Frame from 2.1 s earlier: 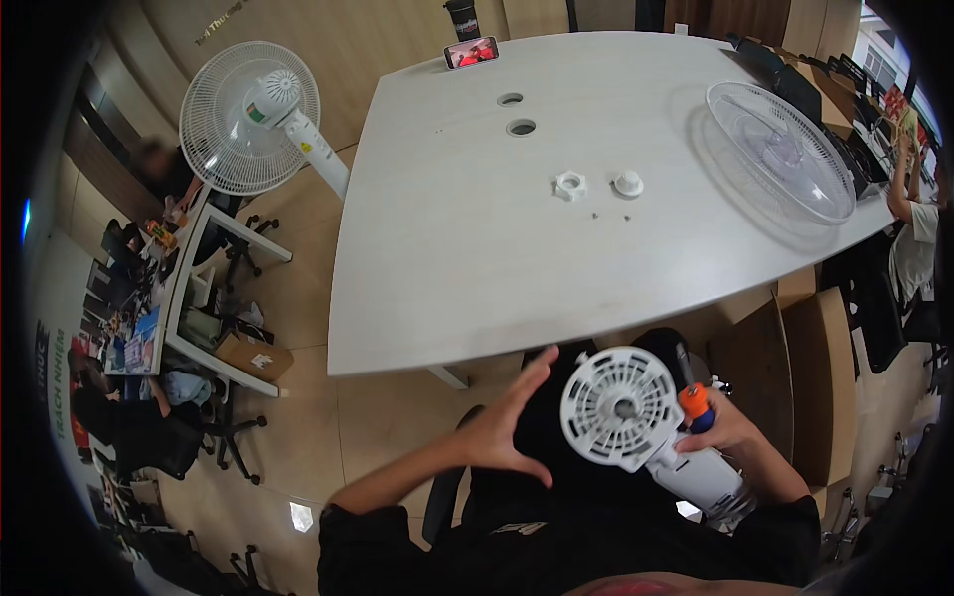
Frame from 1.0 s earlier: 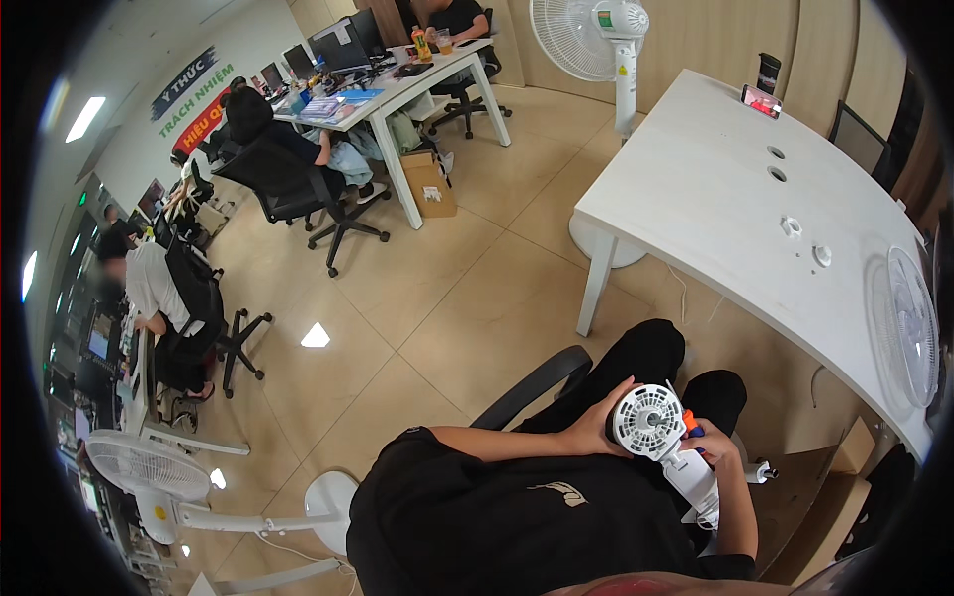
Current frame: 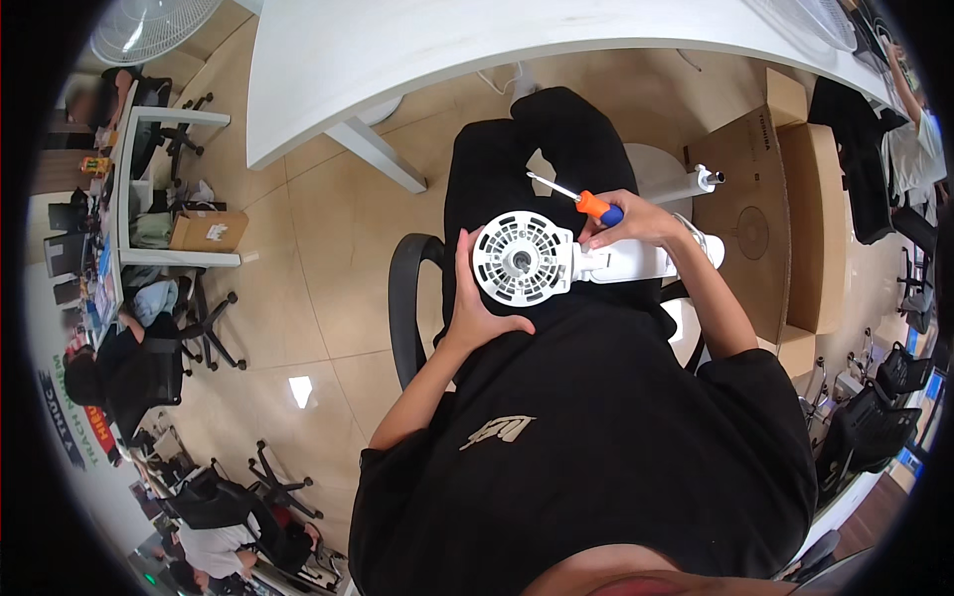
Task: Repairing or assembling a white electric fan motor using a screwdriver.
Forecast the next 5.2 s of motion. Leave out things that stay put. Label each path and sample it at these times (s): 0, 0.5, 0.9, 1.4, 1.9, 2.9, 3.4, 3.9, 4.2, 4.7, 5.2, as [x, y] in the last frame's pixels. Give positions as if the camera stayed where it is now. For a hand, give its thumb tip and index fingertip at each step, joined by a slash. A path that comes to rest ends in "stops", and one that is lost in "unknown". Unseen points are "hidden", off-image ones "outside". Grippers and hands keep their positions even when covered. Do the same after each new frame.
orange and blue screwdriver: [590, 204] [597, 213] [599, 212] [613, 217] [609, 233] [604, 220] [595, 223] [586, 219] [560, 207] [537, 205] [529, 198]
left hand: [536, 333]/[459, 229] [542, 313]/[524, 213] [539, 306]/[521, 221] [540, 304]/[522, 220] [538, 304]/[522, 220] [538, 302]/[521, 240] [538, 301]/[522, 239] [538, 302]/[523, 239] [538, 300]/[522, 237] [541, 301]/[521, 238] [539, 297]/[523, 227]
right hand: [592, 253]/[585, 224] [595, 259]/[587, 231] [595, 255]/[591, 228] [597, 261]/[601, 231] [590, 275]/[604, 248] [609, 227]/[637, 191] [596, 234]/[624, 197] [580, 237]/[600, 197] [557, 225]/[568, 179] [538, 220]/[524, 172] [536, 211]/[527, 171]

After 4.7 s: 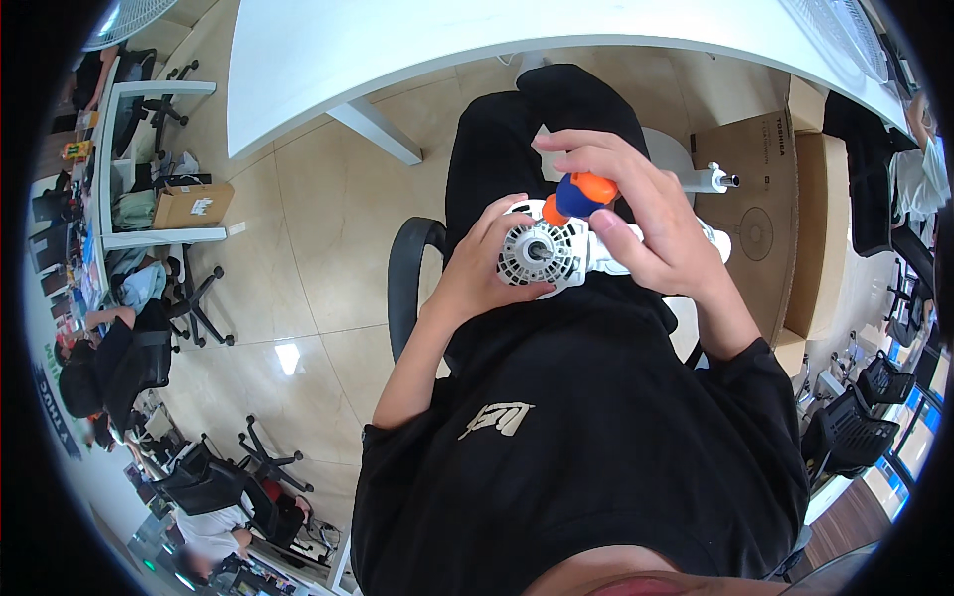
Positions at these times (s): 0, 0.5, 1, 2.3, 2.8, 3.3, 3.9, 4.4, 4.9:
orange and blue screwdriver: [569, 201] [558, 189] [545, 174] [545, 182] [538, 189] [540, 186] [541, 188] [544, 193] [549, 186]
left hand: [548, 288]/[533, 222] [546, 283]/[534, 209] [544, 271]/[528, 209] stops
right hand: [568, 217]/[560, 164] [563, 202]/[561, 161] [545, 181]/[544, 142] [549, 180]/[550, 153] [544, 189]/[539, 169] [545, 192]/[544, 171] [540, 199]/[543, 168] stops

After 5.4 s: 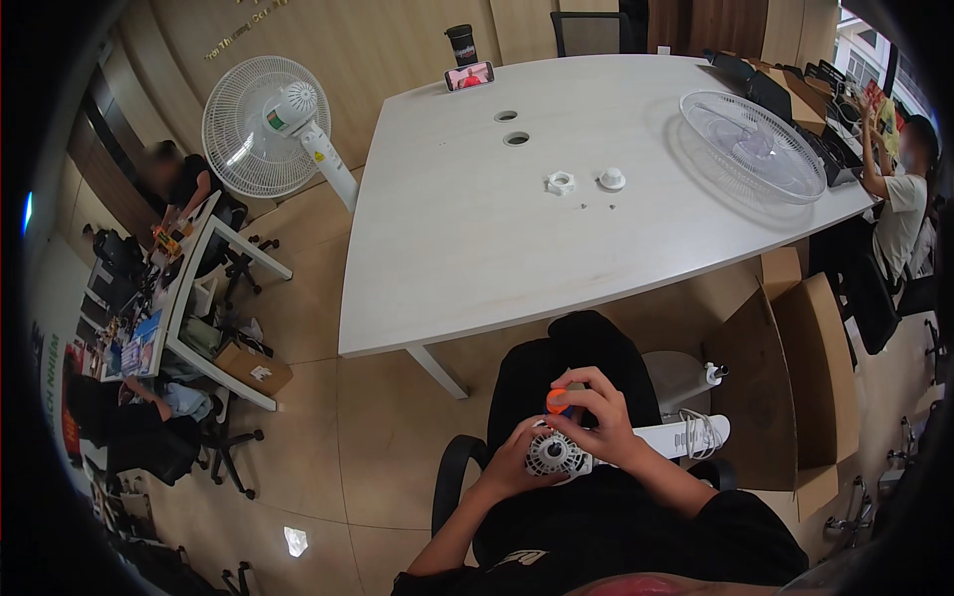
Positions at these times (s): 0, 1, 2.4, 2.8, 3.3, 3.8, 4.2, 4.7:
white fan motor with neck: [575, 456] [574, 456] [573, 457] [574, 457] [574, 455] [575, 457] [580, 452] [590, 440]
right hand: [548, 420]/[550, 400] [552, 420]/[546, 406] [553, 423]/[548, 409] [553, 421]/[556, 405] [554, 421]/[550, 401] [562, 421]/[551, 399] [560, 426]/[556, 404] [573, 413]/[572, 395]

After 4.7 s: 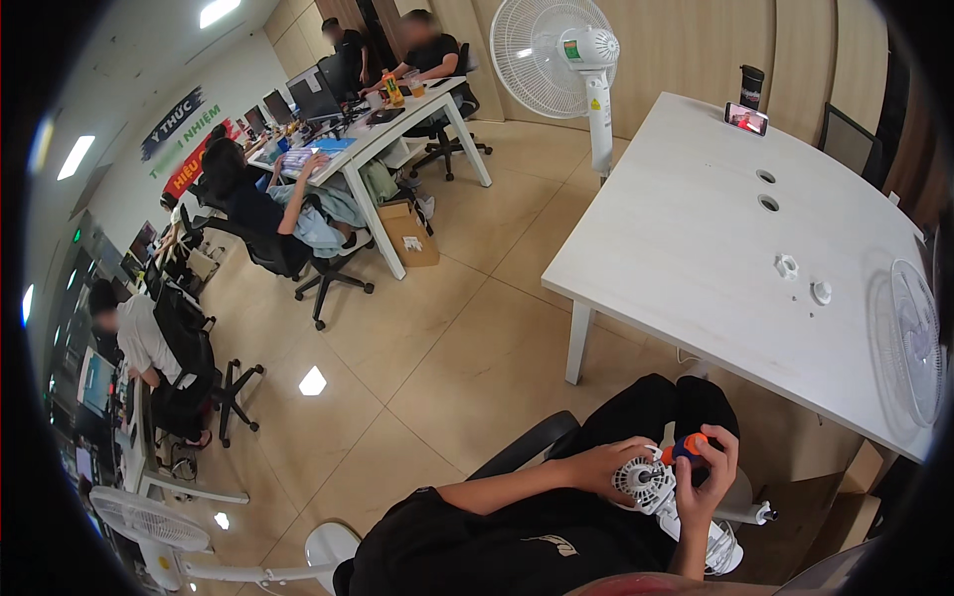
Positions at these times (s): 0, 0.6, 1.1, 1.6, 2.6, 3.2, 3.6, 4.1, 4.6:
white fan motor with neck: [657, 490] [659, 490] [653, 496] [632, 498] [634, 496] [631, 496] [624, 497] [639, 497] [633, 494]
left hand: [627, 505]/[652, 461] [628, 504]/[653, 460] [624, 508]/[650, 464] [611, 509]/[635, 464] stops

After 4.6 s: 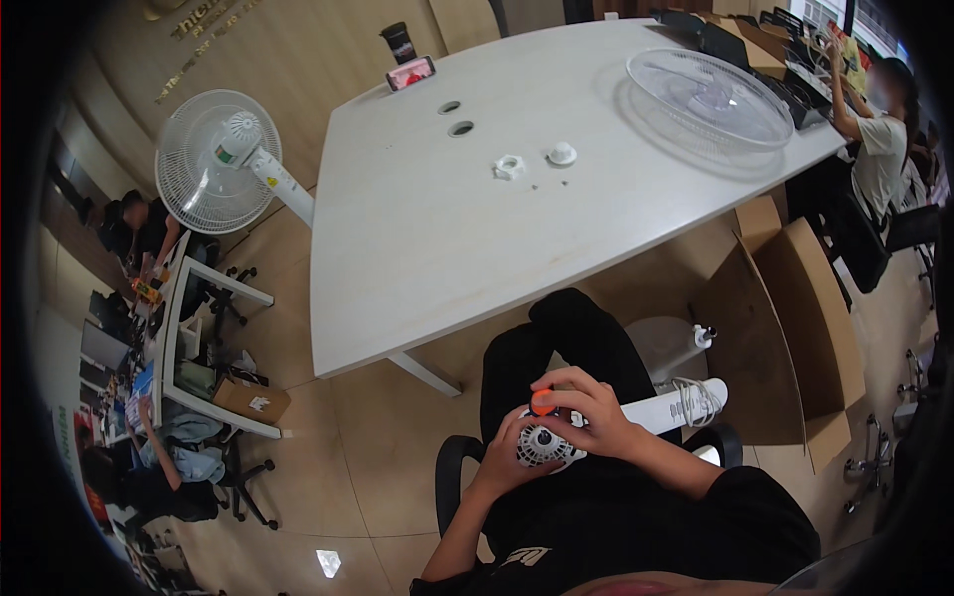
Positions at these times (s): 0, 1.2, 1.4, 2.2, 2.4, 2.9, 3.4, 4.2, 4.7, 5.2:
orange and blue screwdriver: [541, 407] [543, 402] [539, 405] [538, 409] [538, 411] [531, 410] [517, 411] stops

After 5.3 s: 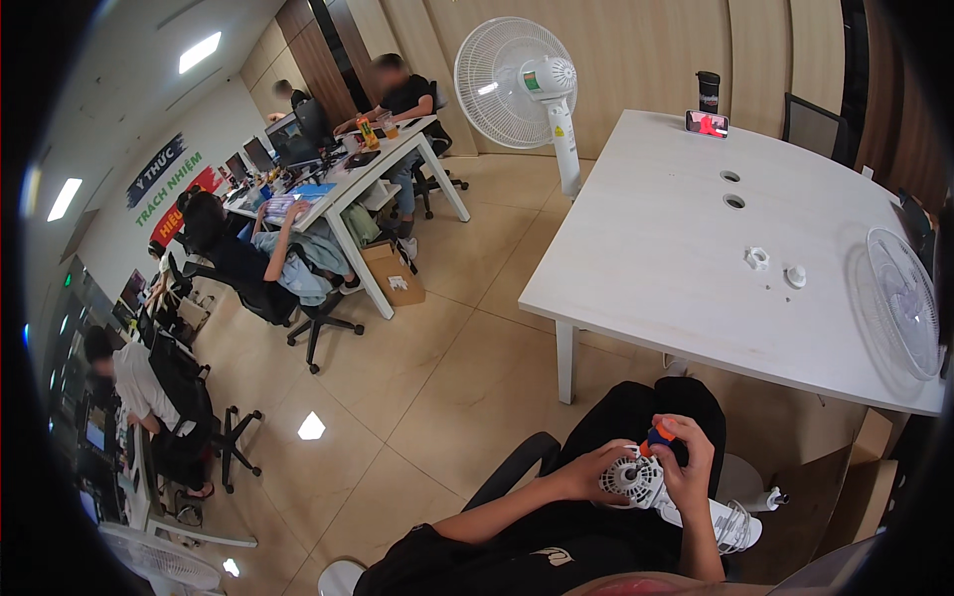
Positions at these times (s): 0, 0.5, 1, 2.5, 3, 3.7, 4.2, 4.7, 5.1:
white fan motor with neck: [647, 486] [648, 485] [649, 485] [625, 490] [628, 492] [653, 500] stops
orange and blue screwdriver: [654, 440] [658, 439] [660, 438] [649, 441] [666, 440] [776, 432] [800, 373] [796, 353] [795, 353]
right hand: [650, 447]/[662, 425] [651, 445]/[668, 414] [652, 445]/[668, 413] [639, 452]/[653, 420] [656, 450]/[674, 416] [783, 447]/[813, 448] [799, 399]/[806, 409] [794, 373]/[803, 382] [793, 371]/[802, 379]

